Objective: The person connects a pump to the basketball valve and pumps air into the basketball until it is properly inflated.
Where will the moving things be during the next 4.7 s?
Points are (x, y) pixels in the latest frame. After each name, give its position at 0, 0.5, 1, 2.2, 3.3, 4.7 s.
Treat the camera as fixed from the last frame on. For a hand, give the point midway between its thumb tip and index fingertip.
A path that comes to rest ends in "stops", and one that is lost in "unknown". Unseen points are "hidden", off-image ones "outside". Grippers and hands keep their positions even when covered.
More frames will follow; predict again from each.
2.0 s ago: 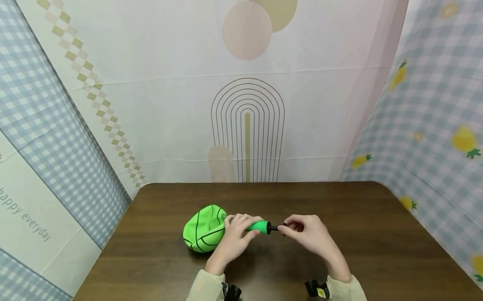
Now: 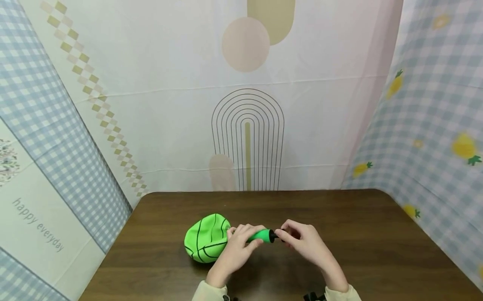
right hand: (280, 234) (315, 225) (312, 227) (279, 239) (296, 232) (275, 232)

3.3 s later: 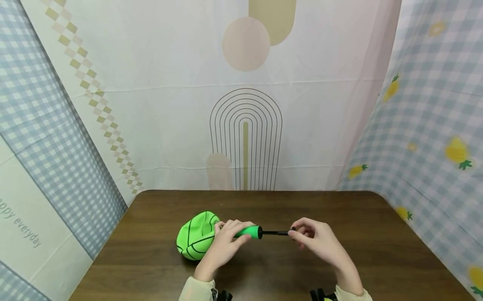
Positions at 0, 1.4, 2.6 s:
right hand: (291, 231) (270, 231) (277, 241)

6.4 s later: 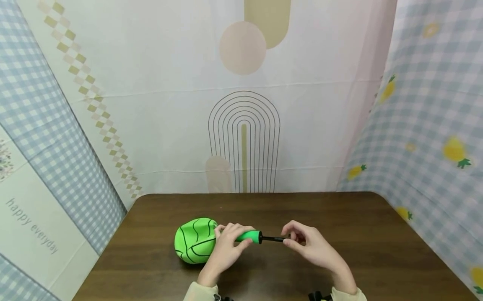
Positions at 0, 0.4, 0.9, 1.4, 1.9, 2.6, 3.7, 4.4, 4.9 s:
right hand: (284, 238) (273, 232) (267, 236) (276, 240) (301, 231) (279, 232) (273, 240) (298, 233) (289, 237)

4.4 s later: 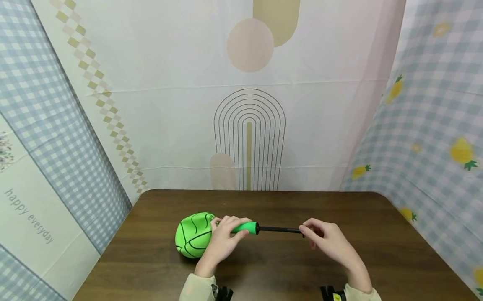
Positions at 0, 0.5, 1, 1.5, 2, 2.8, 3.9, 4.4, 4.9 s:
green basketball with black lines: (195, 235) (197, 235) (199, 235) (198, 235) (196, 234) (196, 234) (204, 234) stops
right hand: (302, 230) (293, 234) (276, 238) (270, 237) (291, 228) (291, 227) (271, 239) (267, 241) (280, 236)

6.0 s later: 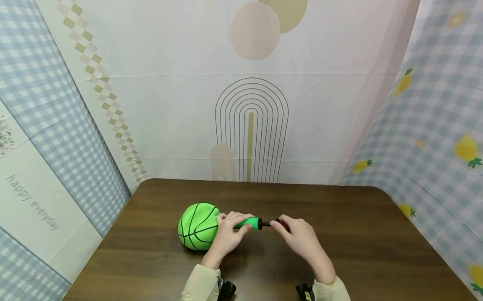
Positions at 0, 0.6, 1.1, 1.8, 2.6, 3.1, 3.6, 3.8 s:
right hand: (277, 228) (272, 232) (297, 225) (285, 230) (270, 234) (289, 226) (292, 227) (283, 229)

